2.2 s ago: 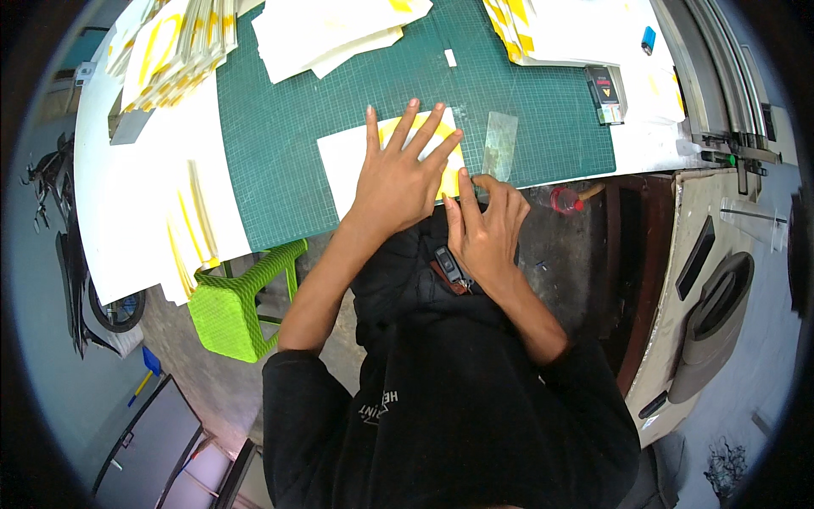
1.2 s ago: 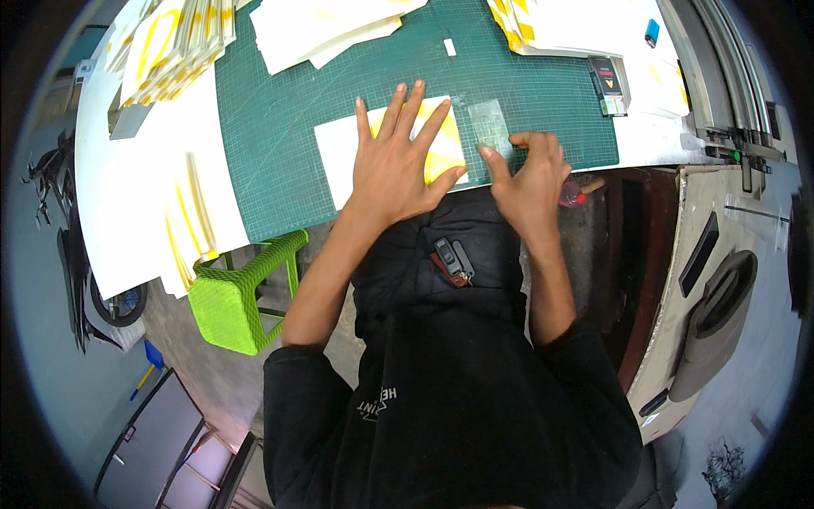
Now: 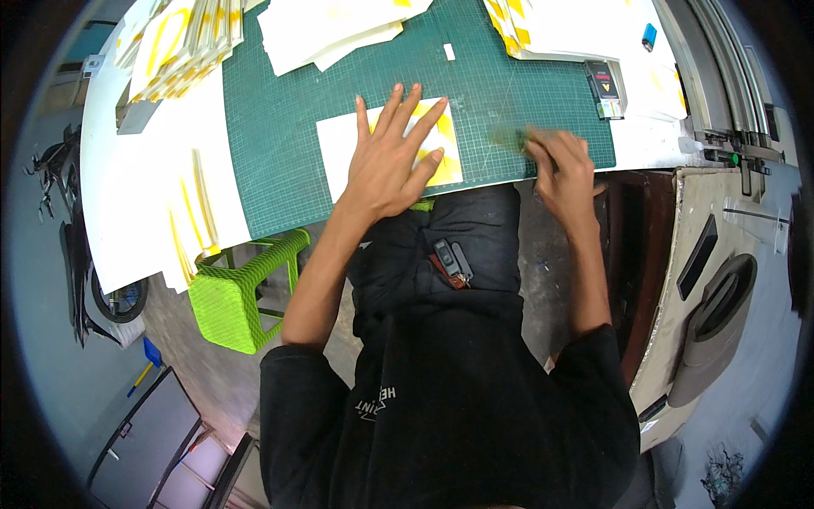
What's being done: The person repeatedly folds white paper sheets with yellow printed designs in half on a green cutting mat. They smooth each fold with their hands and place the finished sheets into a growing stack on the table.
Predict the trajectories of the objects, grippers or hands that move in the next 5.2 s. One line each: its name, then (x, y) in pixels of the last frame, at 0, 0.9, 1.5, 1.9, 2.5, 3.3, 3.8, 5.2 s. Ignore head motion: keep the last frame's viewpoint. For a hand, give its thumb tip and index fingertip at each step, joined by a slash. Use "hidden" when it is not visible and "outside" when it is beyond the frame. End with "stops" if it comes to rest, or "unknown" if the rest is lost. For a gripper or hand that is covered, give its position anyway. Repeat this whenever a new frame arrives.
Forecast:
white and yellow paper sheet: (388, 149) (274, 166) (172, 233) stops
white and yellow paper sheet: (338, 18) (338, 18) (326, 51) (346, 151) (353, 162) (377, 152) (385, 158) (377, 148)
left hand: (436, 152)/(442, 102) (227, 229)/(206, 228) (222, 222)/(197, 224) (299, 144)/(288, 132) (291, 170)/(293, 144) (303, 179)/(294, 149) (322, 180)/(300, 147) (360, 226)/(350, 189)
right hand: (532, 150)/(528, 135) (348, 213)/(339, 183) (385, 80)/(380, 80) (403, 192)/(398, 171) (424, 127)/(422, 120) (464, 129)/(463, 129) (493, 140)/(471, 140) (446, 180)/(438, 159)

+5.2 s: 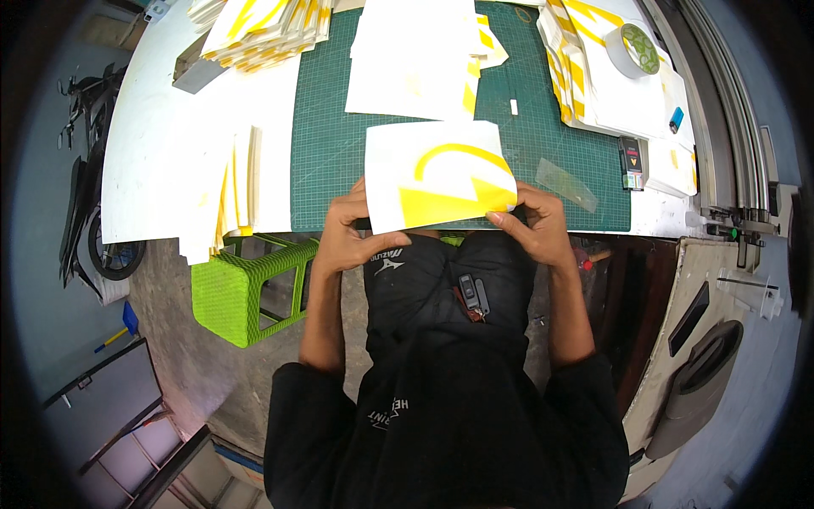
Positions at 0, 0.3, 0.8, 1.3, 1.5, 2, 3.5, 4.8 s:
white and yellow paper sheet: (439, 176) (448, 173) (447, 154) stops
left hand: (406, 243)/(405, 207) (407, 232)/(409, 205) (406, 181)/(381, 156) (457, 220)/(454, 182) (454, 220)/(453, 183) (446, 221)/(449, 185) (458, 225)/(451, 189) (468, 217)/(459, 185)
right hand: (492, 218)/(487, 198) (491, 228)/(488, 202) (487, 178)/(509, 151) (494, 182)/(517, 161) (465, 233)/(477, 206) (459, 234)/(472, 205) (472, 234)/(480, 207) (494, 223)/(499, 197)

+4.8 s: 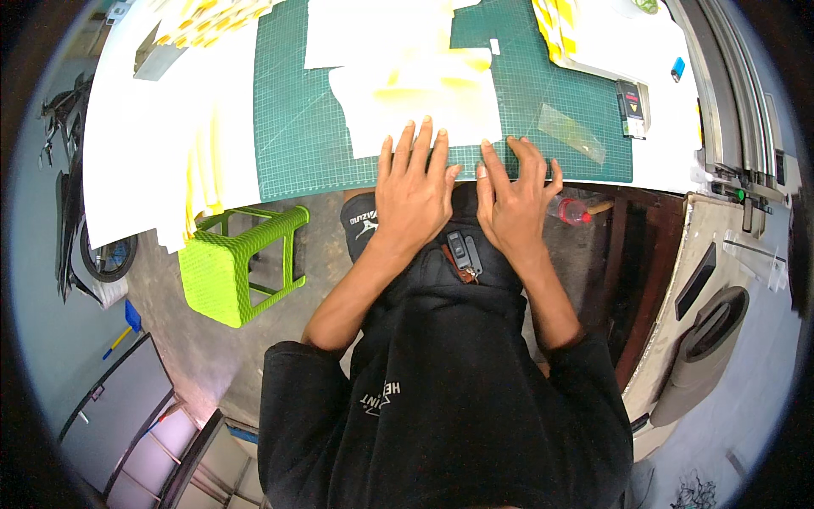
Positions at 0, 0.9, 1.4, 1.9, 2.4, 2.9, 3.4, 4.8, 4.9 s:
white and yellow paper sheet: (420, 103) (426, 123) (431, 125) (434, 126) (426, 119) (428, 118) (422, 114) stops
left hand: (452, 169)/(439, 134) (426, 171)/(434, 154) (430, 169)/(438, 86) (426, 172)/(432, 71) (380, 170)/(385, 49) (404, 153)/(407, 101) (398, 163)/(406, 135) (458, 208)/(440, 144) (459, 208)/(439, 143)
right hand: (482, 173)/(486, 145) (549, 74)/(516, 59) (563, 58)/(516, 60) (440, 174)/(451, 96) (471, 149)/(490, 67) (454, 156)/(452, 120) (464, 163)/(456, 143) (459, 175)/(457, 143) (438, 112)/(433, 84)

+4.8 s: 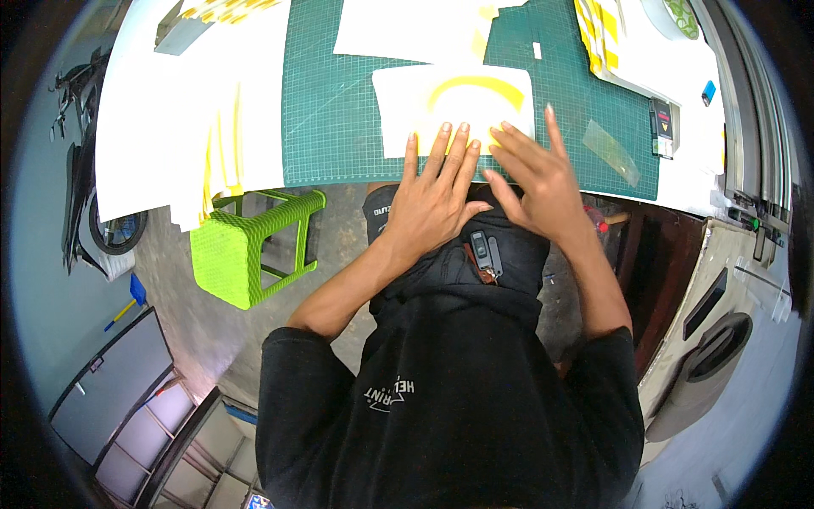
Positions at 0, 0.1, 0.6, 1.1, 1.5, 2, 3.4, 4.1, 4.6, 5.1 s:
right hand: (491, 176)/(492, 144) (477, 112)/(474, 82) (462, 109)/(451, 78) (458, 95)/(456, 79) (468, 95)/(466, 77) (478, 95)/(477, 78) (474, 155)/(470, 117) (478, 113)/(487, 65) (525, 97)/(525, 65) (490, 91)/(485, 60)

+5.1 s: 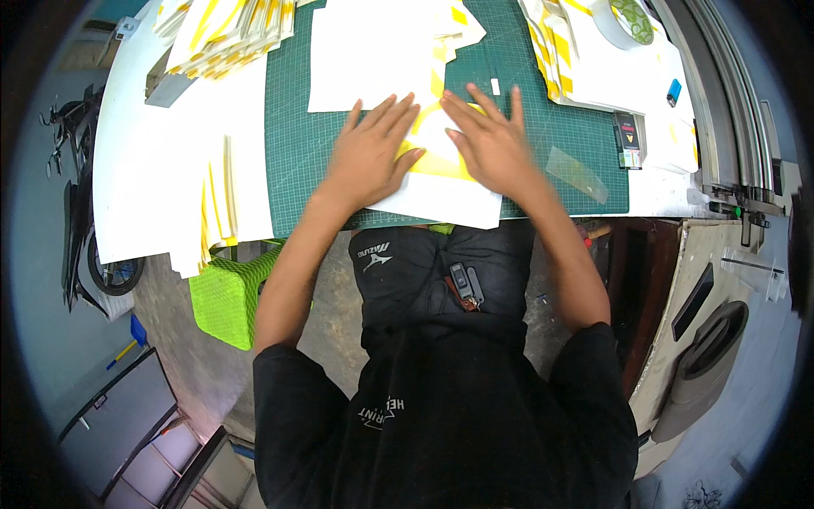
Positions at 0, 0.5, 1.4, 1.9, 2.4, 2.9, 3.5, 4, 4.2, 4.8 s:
white and yellow paper sheet: (432, 160) (426, 155) stops
left hand: (418, 149)/(413, 102) (409, 197)/(404, 141) (426, 235)/(404, 176) (461, 250)/(435, 182) (461, 250)/(437, 183) (423, 195)/(414, 150) (425, 190)/(365, 113) (412, 190)/(380, 128) (419, 192)/(375, 128) (420, 187)/(378, 124)
right hand: (454, 131)/(447, 102) (446, 202)/(441, 158) (446, 218)/(450, 178) (447, 215)/(447, 175) (422, 120)/(420, 115) (423, 120)/(434, 115) (426, 122)/(437, 113) (387, 186)/(397, 139) (419, 174)/(432, 126) (465, 193)/(483, 150)

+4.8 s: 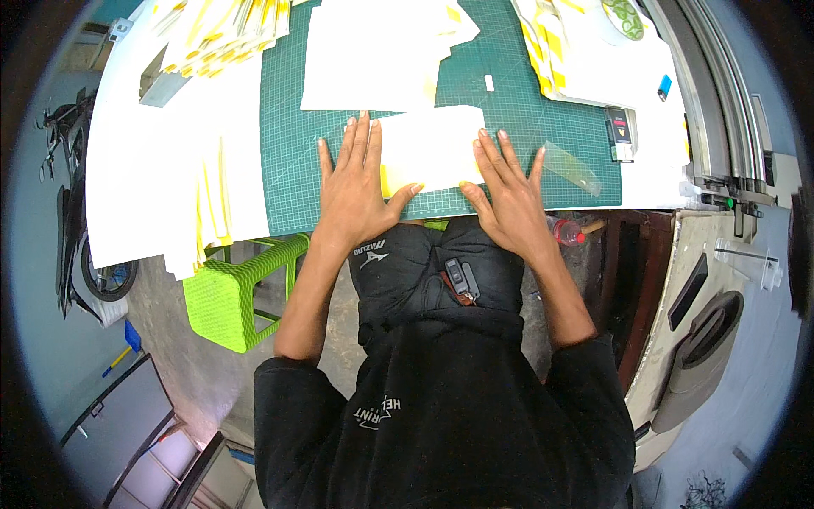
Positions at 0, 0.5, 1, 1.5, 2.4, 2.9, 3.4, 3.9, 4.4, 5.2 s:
clear plastic creasing strip: (571, 168) (565, 164) (563, 163) (411, 177) (460, 163) (488, 161) (520, 161) (416, 81) (510, 103) (510, 103)
white and yellow paper sheet: (417, 151) (418, 166) (437, 149) (436, 148) (437, 149) (441, 148) (441, 164) (436, 159) (426, 157) (423, 140)
left hand: (417, 182)/(374, 121) (467, 177)/(452, 124) (437, 150)/(411, 98) (402, 193)/(367, 129) (408, 197)/(364, 129) (475, 104)/(445, 119) (489, 236)/(486, 207) (479, 245)/(479, 208) (401, 224)/(412, 202) (411, 194)/(405, 190)
right hand: (461, 187)/(478, 145) (552, 174)/(566, 158) (556, 166)/(577, 161) (417, 181)/(418, 174) (476, 160)/(475, 152) (397, 220)/(392, 212) (530, 169)/(523, 162) (427, 88)/(422, 76) (462, 230)/(461, 204) (467, 185)/(473, 180)

